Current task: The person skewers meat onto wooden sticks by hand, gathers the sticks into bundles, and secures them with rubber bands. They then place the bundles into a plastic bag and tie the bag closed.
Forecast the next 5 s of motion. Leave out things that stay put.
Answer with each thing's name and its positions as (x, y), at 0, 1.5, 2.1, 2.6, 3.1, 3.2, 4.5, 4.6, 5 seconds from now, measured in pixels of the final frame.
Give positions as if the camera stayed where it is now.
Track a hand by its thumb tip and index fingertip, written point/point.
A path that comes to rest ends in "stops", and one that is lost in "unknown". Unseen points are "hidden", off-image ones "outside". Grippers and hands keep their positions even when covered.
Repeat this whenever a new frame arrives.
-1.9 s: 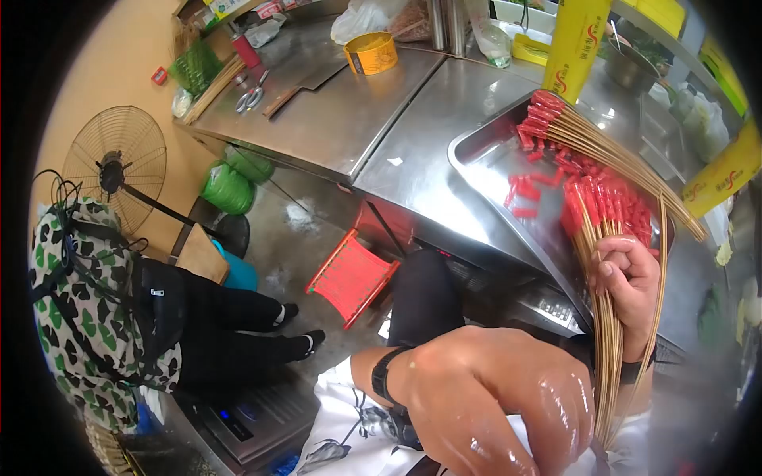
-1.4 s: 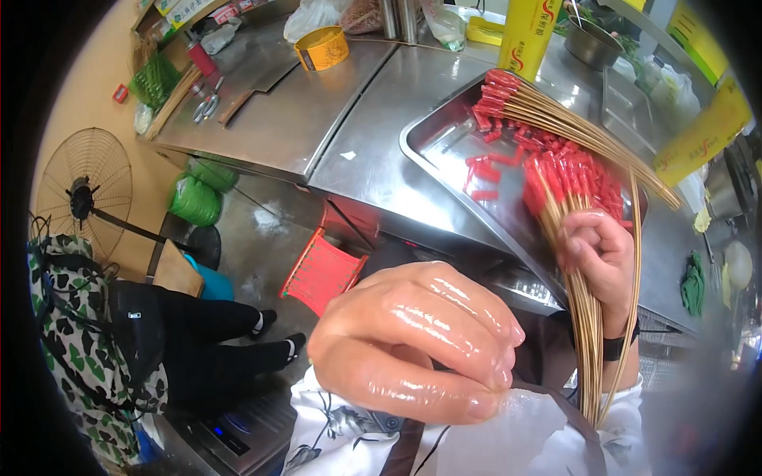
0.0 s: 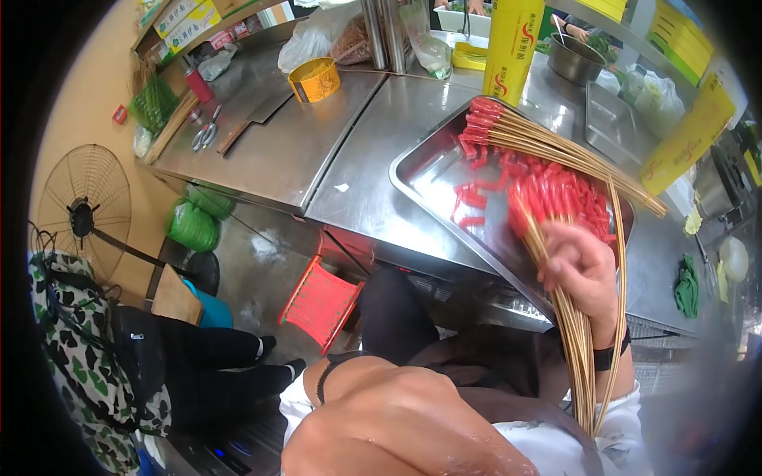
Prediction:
bundle of meat skewers: (564, 297) (584, 310) (584, 308) (579, 304) (581, 302) (581, 301) (590, 328) (589, 322) (580, 314)
bunch of bare wooden skewers: (623, 297) (635, 299) (632, 300) (632, 298) (632, 295) (632, 294) (625, 313) (624, 310) (628, 304)
single wooden skewer: hidden hidden hidden hidden hidden hidden (610, 307) (605, 305) (581, 308)
red meat strip: hidden (477, 189) (509, 185) (518, 189) (529, 194) (529, 193) hidden hidden hidden
left hand: outside (479, 220)/(475, 206) (503, 177)/(502, 160) (508, 184)/(510, 164) (523, 199)/(523, 175) (523, 199)/(523, 177) (602, 190)/(595, 196) (593, 188)/(583, 196) (520, 183)/(518, 189)
right hand: (551, 263)/(543, 226) (558, 267)/(549, 225) (553, 265)/(543, 231) (555, 263)/(547, 231) (559, 255)/(552, 231) (559, 255)/(552, 231) (548, 291)/(536, 280) (548, 281)/(532, 272) (556, 256)/(537, 241)

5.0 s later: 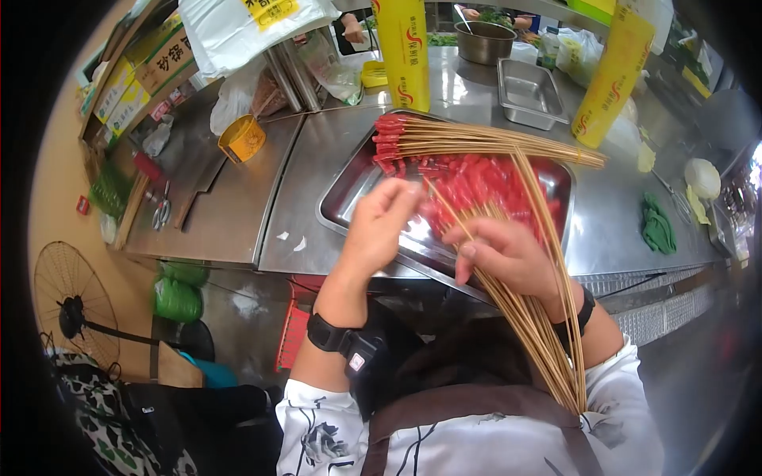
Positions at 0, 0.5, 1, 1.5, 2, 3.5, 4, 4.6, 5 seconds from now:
bundle of meat skewers: (510, 297) (508, 295) (516, 291) (515, 291) (518, 290) (530, 300) (511, 296) (513, 296) (519, 295)
single wooden skewer: hidden hidden hidden hidden hidden (542, 287) (516, 288) (513, 292) (516, 297)
left hand: (419, 191)/(421, 196) (380, 220)/(372, 203) (400, 167)/(399, 153) (406, 171)/(404, 155) (421, 179)/(418, 162) (480, 164)/(479, 164) (394, 185)/(392, 181) (402, 216)/(401, 208) (383, 178)/(388, 164)
right hand: (466, 249)/(446, 241) (470, 246)/(448, 223) (470, 243)/(447, 220) (471, 246)/(449, 221) (474, 239)/(451, 216) (473, 278)/(452, 275) (471, 242)/(449, 224) (469, 250)/(451, 216) (471, 249)/(451, 210)

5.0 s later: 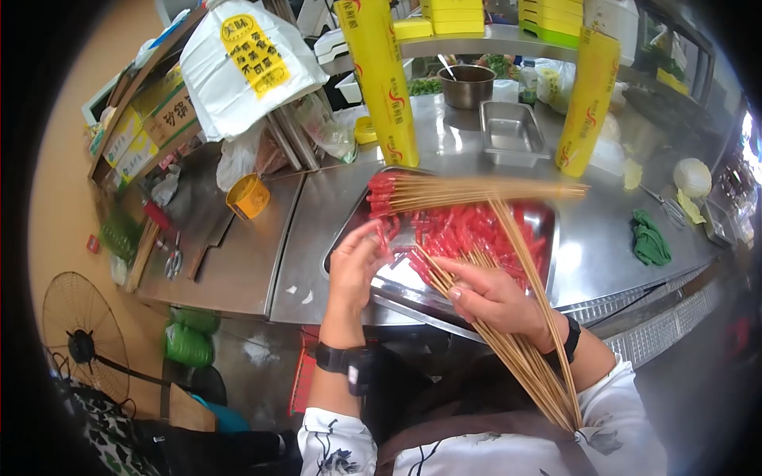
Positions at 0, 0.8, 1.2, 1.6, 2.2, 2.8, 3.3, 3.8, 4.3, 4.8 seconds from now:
single wooden skewer: hidden hidden hidden hidden hidden (525, 316) (488, 329) stops
red meat strip: (385, 237) (403, 237) (409, 243) (416, 244) hidden hidden hidden hidden hidden hidden
red meat strip: hidden hidden hidden hidden hidden hidden hidden hidden (380, 228) (398, 234)
left hand: (375, 237)/(380, 223) (393, 234)/(390, 219) (404, 242)/(400, 230) (414, 247)/(409, 232) (422, 252)/(412, 234) (458, 209)/(456, 203) (382, 246)/(380, 245) (394, 256)/(391, 252) (372, 230)/(374, 213) (392, 229)/(394, 218)
right hand: (452, 295)/(434, 263) (450, 294)/(435, 264) (452, 292)/(436, 262) (453, 289)/(436, 258) (454, 332)/(435, 323) (456, 316)/(433, 309) (451, 295)/(436, 279) (451, 292)/(436, 277) (453, 295)/(434, 271) (450, 297)/(435, 270)

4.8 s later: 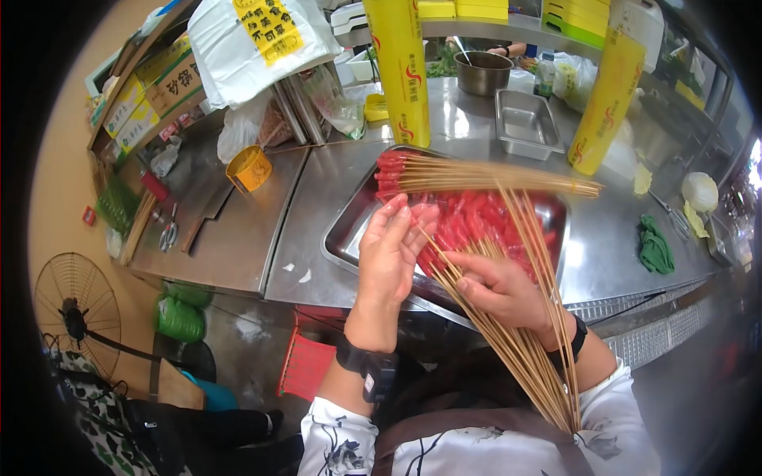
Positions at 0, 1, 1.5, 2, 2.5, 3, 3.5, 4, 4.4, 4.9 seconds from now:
bundle of meat skewers: (502, 328) (505, 333) (519, 336) (517, 338) (511, 331) (497, 328) stops
single wooden skewer: hidden hidden hidden (542, 309) (511, 311) (497, 319) (500, 316) (499, 325) stops
red meat strip: (410, 215) (427, 224) hidden hidden hidden hidden hidden hidden hidden hidden
red meat strip: hidden hidden hidden hidden hidden hidden (386, 219) (396, 211) (402, 207) (404, 206)
left hand: (404, 210)/(405, 198) (424, 227)/(418, 212) (429, 230)/(418, 211) (504, 200)/(498, 200) (443, 209)/(442, 209) (376, 225)/(373, 215) (390, 230)/(391, 216) (389, 204)/(396, 193) (395, 206)/(403, 193) (400, 206)/(403, 193)
right hand: (462, 286)/(447, 257) (467, 282)/(450, 256) (461, 318)/(444, 313) (460, 318)/(444, 314) (466, 295)/(442, 286) (459, 283)/(440, 272) (462, 280)/(441, 261) stops

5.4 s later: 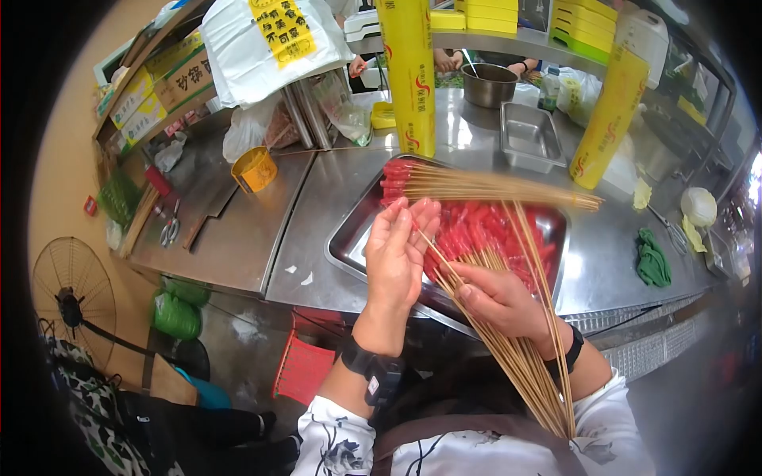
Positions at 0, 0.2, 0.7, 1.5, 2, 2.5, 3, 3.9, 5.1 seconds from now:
bundle of meat skewers: (498, 336) (500, 334) (500, 338) (519, 348) (509, 334) (495, 331) (502, 330) (503, 330) (524, 340)
bunch of bare wooden skewers: (550, 315) (551, 314) (550, 315) (555, 323) (562, 320) (552, 312) (556, 312) (555, 312) (565, 320)
single wooden skewer: hidden hidden hidden (542, 318) (509, 330) (504, 324) (509, 324) (503, 327) hidden
red meat strip: (410, 213) (415, 216) (434, 226) hidden hidden hidden hidden hidden hidden
red meat strip: hidden hidden hidden hidden hidden hidden (398, 214) (421, 220) (436, 247)
left hand: (403, 213)/(406, 199) (409, 214)/(409, 202) (425, 225)/(425, 213) (496, 223)/(480, 198) (445, 232)/(436, 216) (404, 229)/(406, 217) (405, 225)/(400, 206) (414, 220)/(414, 202) (434, 250)/(431, 230)
right hand: (464, 292)/(449, 268) (465, 290)/(450, 267) (467, 284)/(452, 258) (461, 318)/(446, 313) (486, 273)/(457, 267) (468, 283)/(450, 273) (469, 282)/(451, 260) (466, 285)/(450, 263) (478, 298)/(466, 267)

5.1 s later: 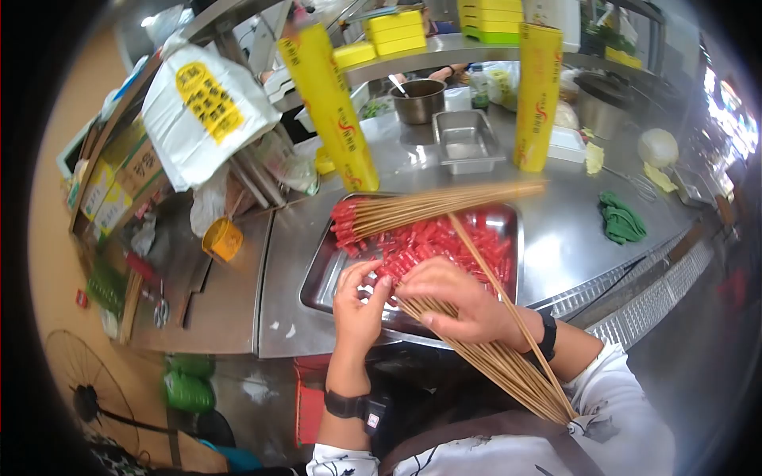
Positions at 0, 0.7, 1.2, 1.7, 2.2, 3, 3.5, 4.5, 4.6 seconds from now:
bundle of meat skewers: (479, 343) (489, 352) (460, 341) (456, 338) (458, 339) (463, 339) (461, 338) (480, 344) (485, 345)
single wooden skewer: hidden (510, 323) (461, 343) (460, 337) (464, 342) (466, 343) (464, 342) hidden hidden
red meat strip: hidden hidden hidden (368, 257) (345, 264) (374, 265) (382, 269) (389, 277) (391, 273)
left hand: (384, 279)/(378, 262) (454, 234)/(450, 246) (368, 270)/(377, 278) (368, 267)/(368, 252) (334, 261)/(338, 252) (358, 265)/(362, 251) (368, 270)/(368, 254) (386, 280)/(382, 271) (388, 281)/(383, 269)
right hand: (424, 315)/(403, 291) (420, 338)/(411, 339) (415, 314)/(405, 313) (416, 311)/(405, 311) (416, 308)/(399, 302) (416, 310)/(402, 304) (415, 308)/(401, 304) (424, 316)/(407, 291) (426, 336)/(410, 330)

